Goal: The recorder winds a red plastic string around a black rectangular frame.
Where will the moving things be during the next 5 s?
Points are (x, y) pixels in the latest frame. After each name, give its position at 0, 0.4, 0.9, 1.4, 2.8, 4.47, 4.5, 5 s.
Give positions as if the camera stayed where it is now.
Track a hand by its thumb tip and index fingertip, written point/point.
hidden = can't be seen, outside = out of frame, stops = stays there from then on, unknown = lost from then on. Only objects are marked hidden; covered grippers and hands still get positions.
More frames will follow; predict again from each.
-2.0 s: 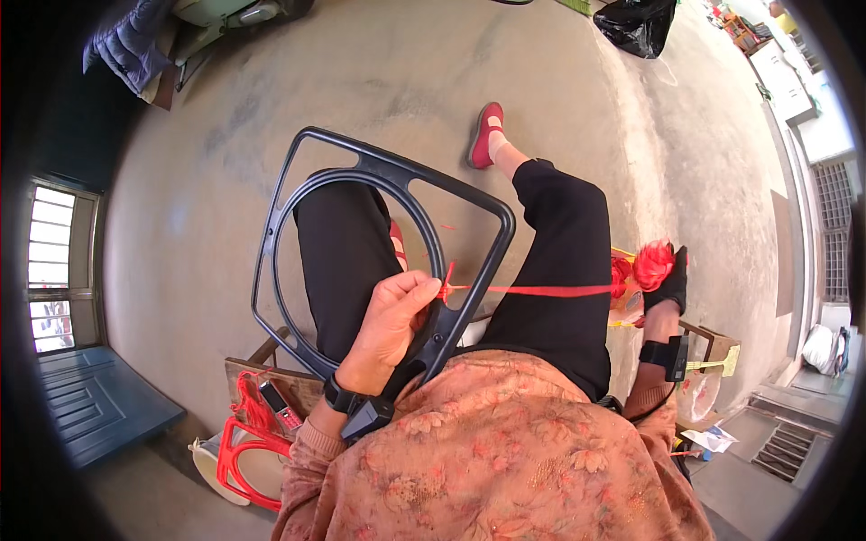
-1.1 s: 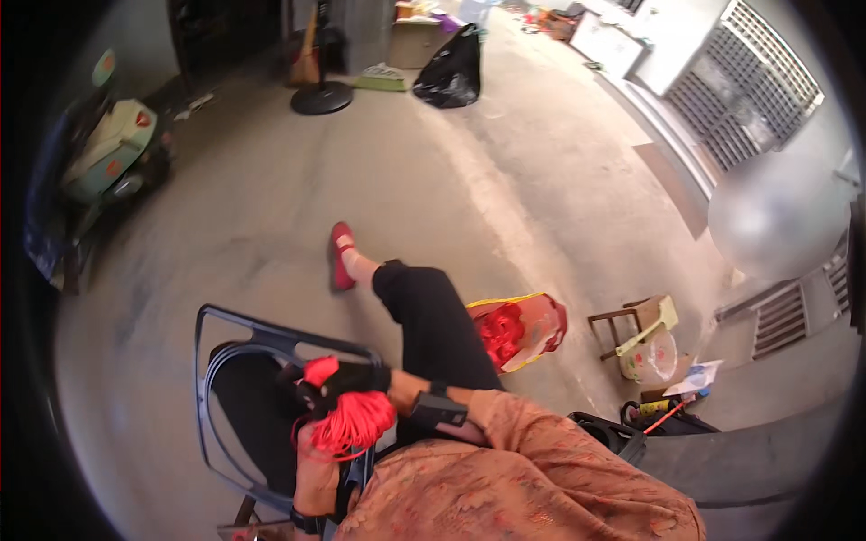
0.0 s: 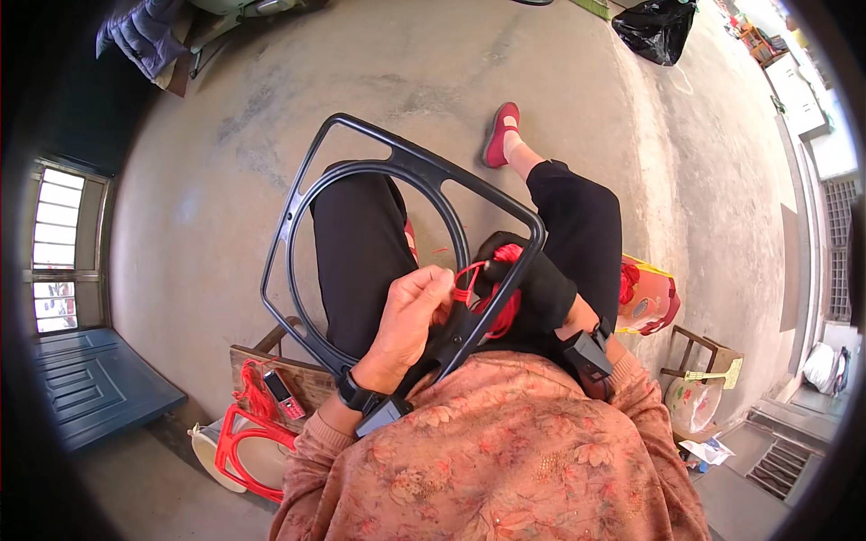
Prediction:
bundle of red plastic string: (502, 291) (496, 287) (530, 298) (449, 262) (651, 303) (518, 295) (519, 295) (658, 284)
left hand: (452, 275)/(457, 289) (458, 280)/(458, 293) (459, 284)/(462, 293) (471, 286)/(481, 283) (457, 281)/(462, 280) (451, 277)/(455, 280) (451, 278)/(456, 280) (433, 271)/(440, 279)
right hand: (487, 271)/(482, 266) (491, 260)/(490, 262) (537, 260)/(523, 253) (489, 292)/(477, 265) (661, 284)/(644, 275) (497, 276)/(492, 277) (498, 279)/(493, 280) (674, 253)/(662, 248)

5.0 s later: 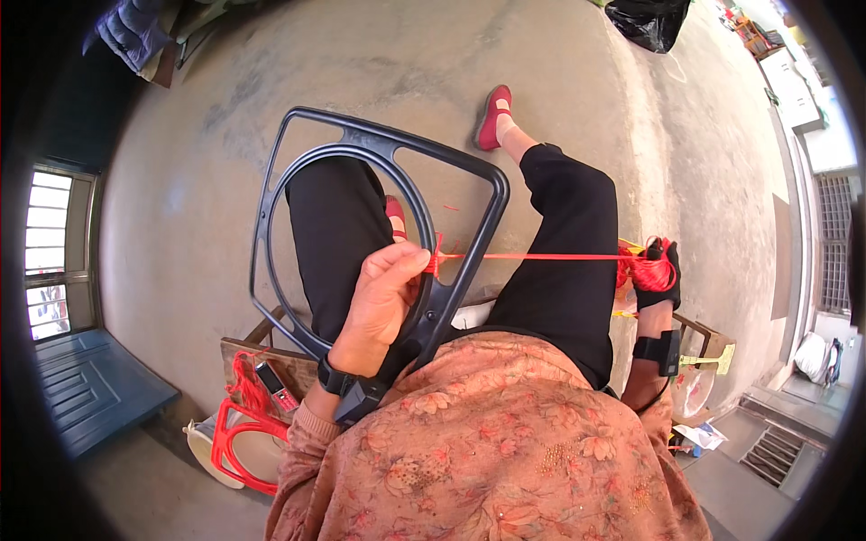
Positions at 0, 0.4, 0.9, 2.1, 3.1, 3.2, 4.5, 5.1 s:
black rectangular plastic frame: (368, 245) (374, 243) (395, 237) (377, 242) (374, 240) (373, 240) (367, 243) (364, 247)
bundle of red plastic string: (654, 269) (647, 238) (437, 246) (583, 264) (546, 279) (555, 287) (508, 280) (476, 274)
left hand: (428, 255)/(435, 263) (432, 265)/(443, 265) (464, 267)/(476, 267) (448, 259)/(450, 264) (446, 258)/(449, 264) (447, 258)/(449, 263) (442, 262)/(447, 270) (443, 267)/(456, 277)
right hand: (670, 237)/(657, 232) (676, 212)/(658, 208) (487, 265)/(476, 234) (587, 239)/(581, 223) (525, 264)/(519, 246) (542, 272)/(536, 244) (487, 287)/(482, 262) (484, 268)/(472, 251)

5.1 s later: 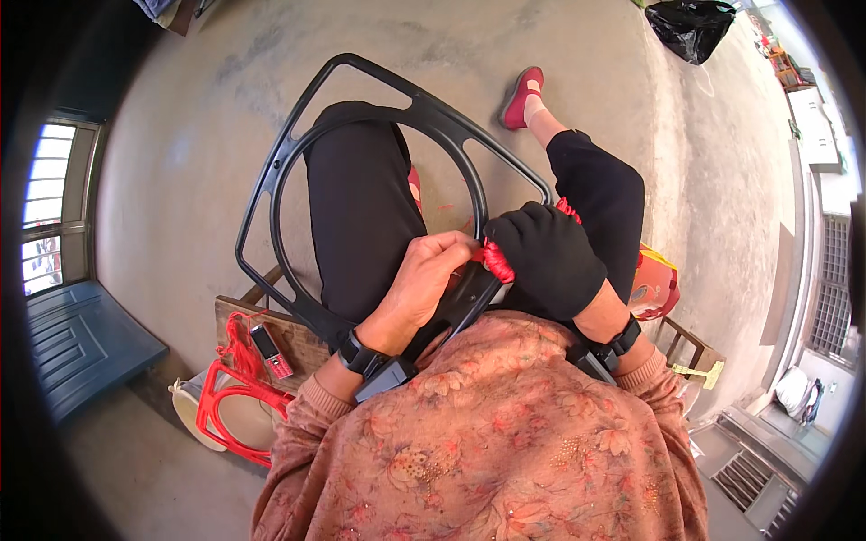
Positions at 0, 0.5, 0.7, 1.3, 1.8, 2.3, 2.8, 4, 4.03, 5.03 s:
black rectangular plastic frame: (388, 214) (387, 214) (385, 214) (385, 215) (385, 236) (385, 239) (378, 231) (389, 222) (386, 224) (393, 224)
bundle of red plastic string: (503, 257) (531, 278) (528, 273) (645, 273) (653, 280) (647, 264) (657, 246) (621, 228) (642, 238) (513, 244)
left hand: (470, 244)/(483, 257) (468, 243)/(473, 249) (468, 243)/(473, 249) (459, 243)/(465, 253) (455, 246)/(452, 261) (457, 252)/(455, 268) (438, 246)/(445, 253) (467, 255)/(471, 266) (465, 253)/(470, 264) (457, 237)/(461, 256)
right hand: (512, 251)/(504, 232) (503, 281)/(499, 258) (500, 280)/(497, 259) (681, 230)/(663, 222) (685, 252)/(676, 254) (681, 235)/(667, 230) (683, 218)/(672, 212) (642, 198)/(625, 187) (660, 206)/(644, 197) (502, 222)/(491, 208)

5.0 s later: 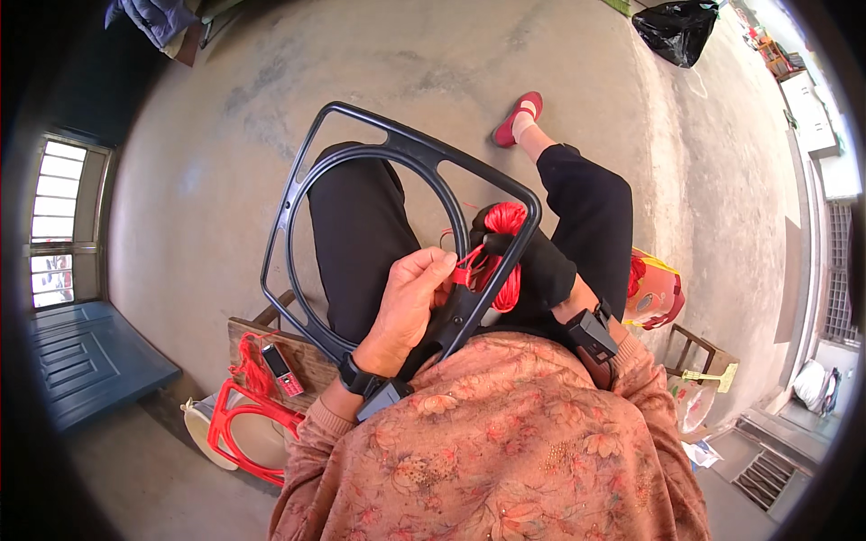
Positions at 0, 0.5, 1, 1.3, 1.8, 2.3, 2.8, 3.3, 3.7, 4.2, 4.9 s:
bundle of red plastic string: (503, 257) (525, 282) (532, 282) (507, 294) (509, 294) (528, 272) (429, 228) (489, 256) (566, 215) (626, 279) (506, 267)
left hand: (449, 254)/(455, 271) (455, 261)/(455, 273) (454, 262)/(457, 272) (461, 264)/(461, 275) (474, 265)/(464, 280) (458, 259)/(456, 279) (470, 269)/(473, 279) (480, 271)/(486, 273) (467, 266)/(465, 278) (465, 266)/(460, 269) (453, 252)/(455, 273)
right hand: (491, 237)/(480, 224) (502, 264)/(500, 255) (509, 251)/(503, 254) (488, 263)/(481, 265) (484, 276)/(489, 277) (510, 238)/(506, 239) (467, 193)/(446, 187) (475, 209)/(436, 199) (599, 195)/(577, 187) (643, 253)/(635, 236) (488, 252)/(489, 247)

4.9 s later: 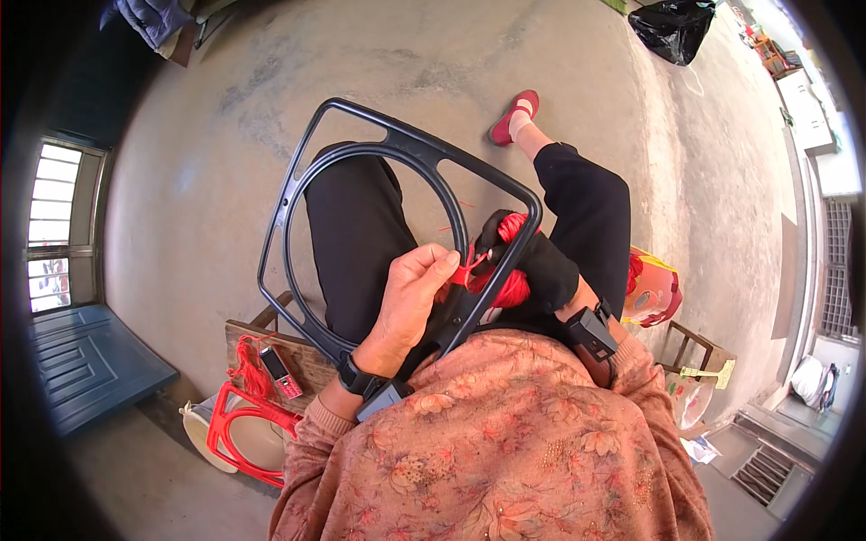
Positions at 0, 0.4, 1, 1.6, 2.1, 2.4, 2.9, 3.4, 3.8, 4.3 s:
bundle of red plastic string: (507, 268) (527, 274) (517, 305) (518, 307) (512, 203) (465, 269) (538, 218) (634, 287) (506, 278) (514, 288)
left hand: (454, 252)/(456, 274) (459, 259)/(462, 274) (464, 262)/(464, 278) (469, 267)/(473, 272) (477, 270)/(481, 283) (474, 269)/(477, 261) (466, 263)/(469, 277) (464, 256)/(466, 261) (460, 262)/(454, 268) (458, 260)/(453, 262)
right hand: (490, 253)/(490, 248) (512, 248)/(504, 240) (494, 282)/(483, 281) (511, 275)/(503, 276) (517, 214)/(518, 194) (472, 202)/(433, 192) (572, 194)/(551, 188) (656, 257)/(640, 243) (488, 250)/(478, 243) (491, 270)/(489, 268)

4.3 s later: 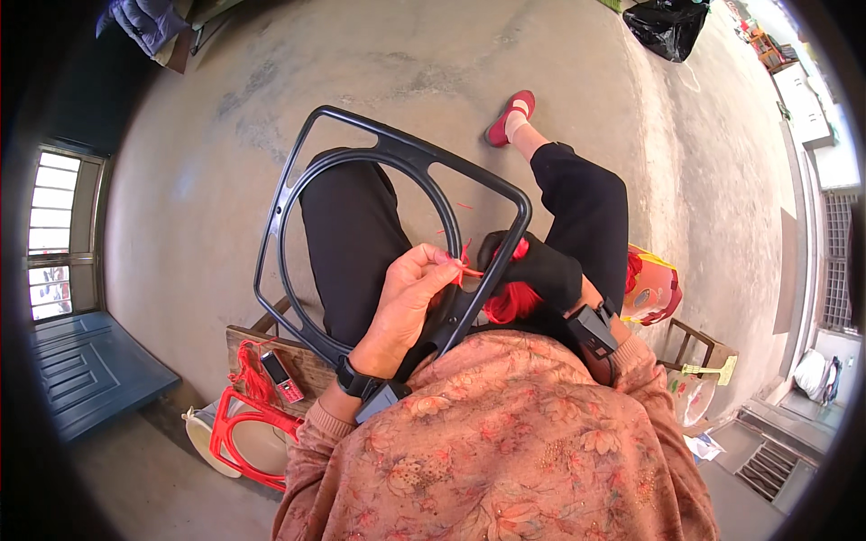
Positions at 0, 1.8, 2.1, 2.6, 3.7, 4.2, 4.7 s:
bundle of red plastic string: (511, 289) (575, 261) (576, 283) (624, 266) (510, 283) (512, 286) (534, 265)
left hand: (454, 263)/(449, 265) (456, 271)/(463, 281) (461, 262)/(467, 256) (458, 262)/(454, 269) (452, 262)/(452, 256) (452, 263)/(452, 259) (450, 259)/(455, 271)
right hand: (488, 272)/(485, 270) (598, 229)/(583, 225) (605, 254)/(598, 247) (638, 245)/(633, 236) (493, 264)/(484, 257) (496, 273)/(485, 269) (531, 225)/(523, 219)

